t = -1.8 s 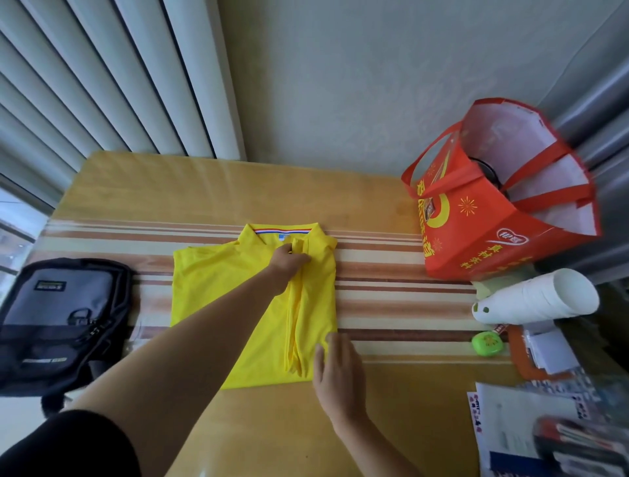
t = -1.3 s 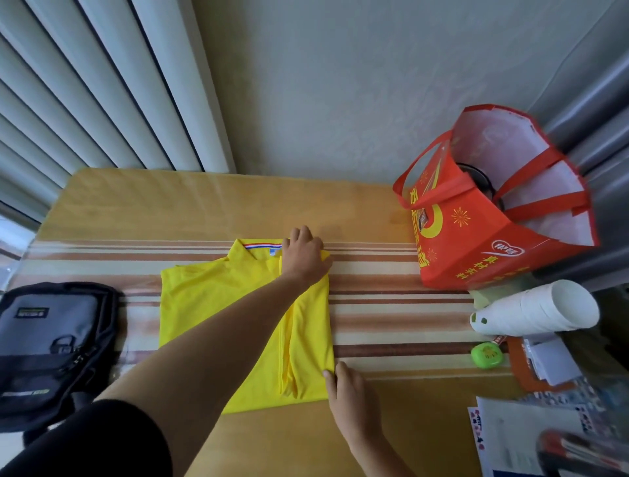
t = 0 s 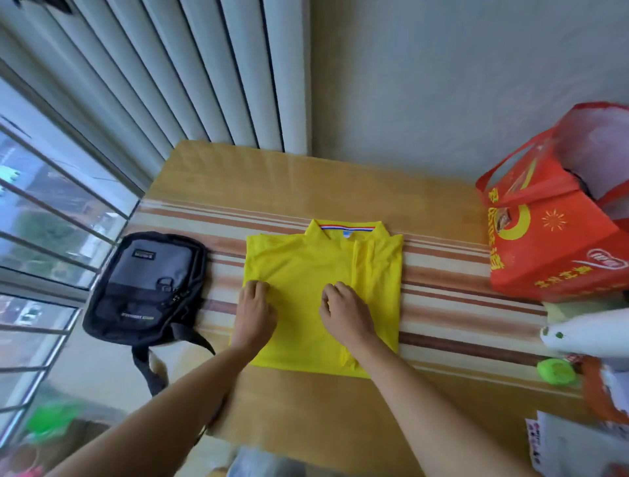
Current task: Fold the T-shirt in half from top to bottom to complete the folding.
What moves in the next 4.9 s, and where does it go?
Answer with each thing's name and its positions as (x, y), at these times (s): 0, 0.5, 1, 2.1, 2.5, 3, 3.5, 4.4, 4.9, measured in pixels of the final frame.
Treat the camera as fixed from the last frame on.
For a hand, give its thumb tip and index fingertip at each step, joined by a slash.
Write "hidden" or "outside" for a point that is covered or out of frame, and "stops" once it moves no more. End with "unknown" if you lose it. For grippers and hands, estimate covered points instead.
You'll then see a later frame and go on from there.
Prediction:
yellow polo T-shirt: (316, 298) (311, 297) (315, 299) (344, 300) (344, 301) (345, 303) (349, 319) (347, 289) (346, 287)
left hand: (267, 313)/(267, 295) (256, 303)/(237, 296) (260, 320)/(249, 316) (324, 343)/(325, 326) (342, 345)/(338, 338) (294, 328)/(285, 322) (298, 369)/(293, 376) (304, 268)/(298, 269) (302, 255)/(305, 260)
right hand: (327, 303)/(329, 305) (258, 251)/(254, 234) (251, 248)/(266, 239) (335, 247)/(338, 237) (329, 269)/(326, 266) (386, 310)/(405, 308) (389, 368)/(401, 369) (385, 276)/(394, 286) (394, 261)/(394, 265)

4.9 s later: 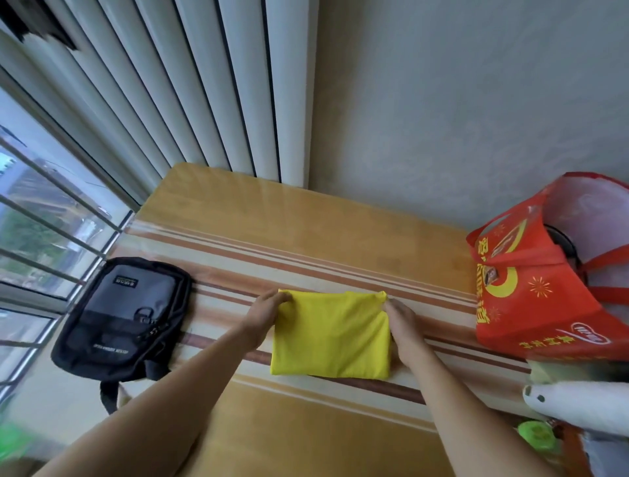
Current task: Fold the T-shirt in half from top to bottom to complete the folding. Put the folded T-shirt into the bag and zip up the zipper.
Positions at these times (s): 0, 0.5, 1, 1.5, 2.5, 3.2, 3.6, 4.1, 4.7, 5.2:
yellow polo T-shirt: (330, 334) (330, 337) (320, 322) (326, 324) stops
black and grey shoulder bag: (124, 317) (124, 317) (124, 317) (124, 317) (125, 318) (177, 315) (181, 311) (187, 326) (190, 314) (197, 312)
left hand: (289, 295)/(291, 300) (305, 321)/(298, 319) (290, 310)/(277, 282) (301, 323)/(298, 294) (131, 389)/(140, 347) (203, 304)/(199, 318) (177, 286)/(189, 300) (214, 332)/(200, 316) (190, 297)/(202, 281) (224, 301)/(219, 284)
right hand: (381, 308)/(381, 312) (365, 313)/(365, 321) (346, 323)/(349, 303) (339, 330)/(346, 302) (267, 335)/(267, 322) (226, 317)/(231, 315) (237, 313)/(238, 308) (248, 301)/(228, 288) (213, 337)/(218, 325) (260, 302)/(253, 295)

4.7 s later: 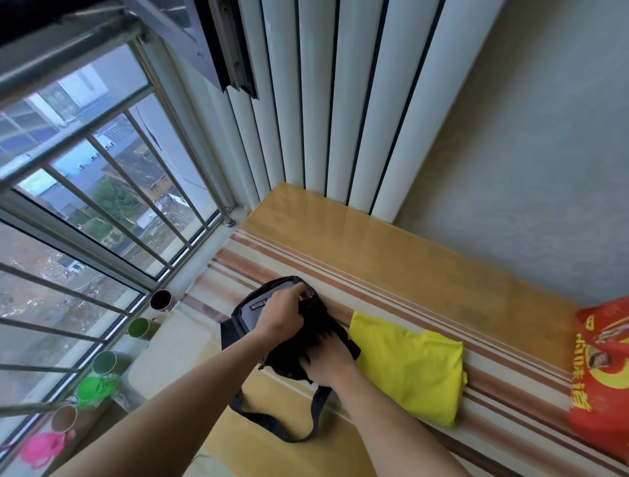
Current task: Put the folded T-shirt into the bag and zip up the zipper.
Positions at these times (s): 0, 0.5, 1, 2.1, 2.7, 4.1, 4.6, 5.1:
yellow polo T-shirt: (408, 366) (408, 366) (407, 369) (420, 360) (406, 361) (349, 358) (339, 347) (324, 341)
black and grey shoulder bag: (282, 327) (290, 326) (294, 332) (294, 332) (294, 332) (295, 327) (298, 323) (297, 319)
left hand: (291, 313)/(305, 301) (317, 323)/(314, 305) (376, 373)/(389, 357) (395, 333)/(413, 359) (395, 358)/(377, 346) (320, 330)/(314, 336) (319, 325)/(325, 316) (315, 320)/(321, 315)
right hand: (299, 352)/(301, 341) (351, 332)/(344, 323) (425, 369)/(465, 385) (407, 355)/(425, 354) (414, 362)/(411, 349) (349, 364)/(351, 355) (341, 337)/(347, 337) (325, 340)/(327, 318)

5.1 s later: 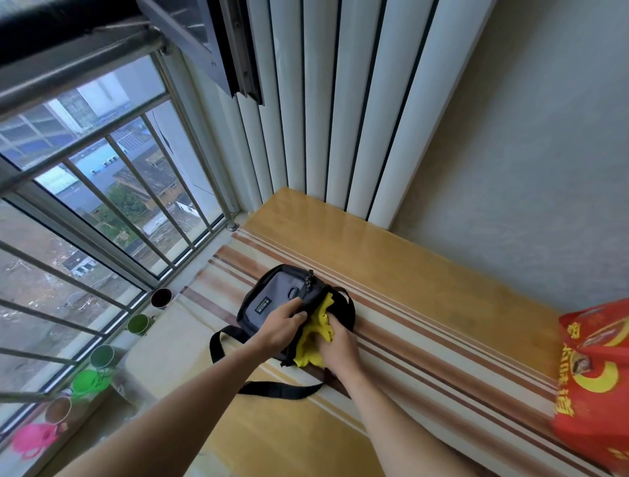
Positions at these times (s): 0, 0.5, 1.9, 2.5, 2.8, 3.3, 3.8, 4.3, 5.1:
black and grey shoulder bag: (290, 313) (295, 313) (301, 307) (307, 308) (307, 306) (308, 305) (308, 307) stops
left hand: (306, 313)/(312, 308) (310, 308)/(310, 303) (316, 320)/(305, 306) (320, 338)/(308, 309) (326, 354)/(336, 321) (334, 329)/(340, 303) (266, 350)/(266, 346) (299, 359)/(298, 352) (307, 361)/(313, 351)
right hand: (316, 334)/(320, 314) (329, 331)/(342, 323) (338, 321)/(336, 326) (349, 336)/(348, 342) (357, 335)/(349, 333) (357, 333)/(361, 329) (354, 331)/(350, 343) (314, 369)/(313, 369) (323, 364)/(330, 353)

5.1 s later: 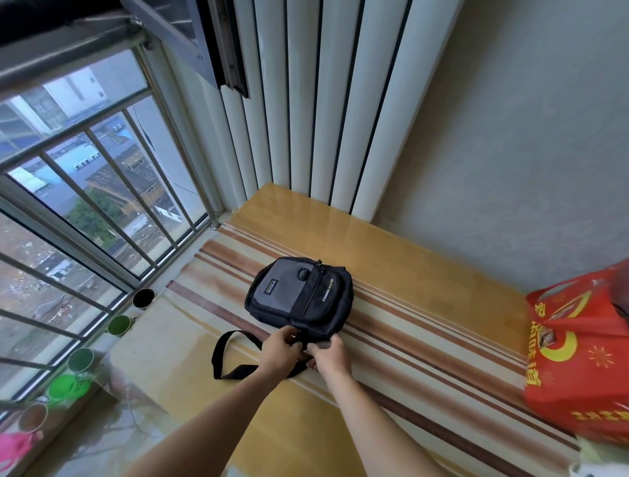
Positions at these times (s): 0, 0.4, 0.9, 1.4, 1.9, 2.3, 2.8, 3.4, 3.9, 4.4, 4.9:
black and grey shoulder bag: (300, 296) (303, 291) (307, 292) (301, 295) (290, 297) (288, 298) (287, 298) (288, 298) (286, 298) (282, 301) (278, 307)
left hand: (296, 346)/(301, 336) (296, 337)/(304, 333) (306, 338)/(316, 332) (279, 342)/(298, 332) (306, 349)/(310, 333) (293, 351)/(300, 344) (325, 333)/(315, 325) (314, 327)/(311, 326) (335, 301)/(328, 298) (326, 309)/(320, 311) (302, 296)/(299, 286)
right hand: (311, 349)/(317, 339) (314, 329)/(322, 334) (325, 332)/(338, 334) (346, 337)/(343, 341) (321, 337)/(319, 344) (333, 323)/(335, 331) (340, 300)/(340, 310) (350, 305)/(347, 301) (345, 298)/(342, 298) (338, 290)/(339, 292) (343, 286)/(346, 280)

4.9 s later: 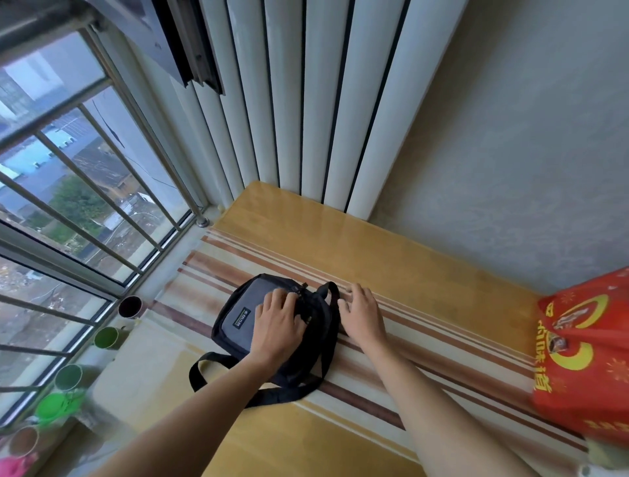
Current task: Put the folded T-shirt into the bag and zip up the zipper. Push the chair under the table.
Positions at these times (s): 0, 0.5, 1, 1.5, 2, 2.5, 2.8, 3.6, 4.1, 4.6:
left hand: (299, 316)/(295, 304) (292, 337)/(291, 313) (293, 465)/(295, 458) outside outside outside outside outside outside outside
right hand: (343, 300)/(346, 291) (352, 339)/(348, 340) (373, 418)/(371, 425) outside outside outside outside outside outside outside

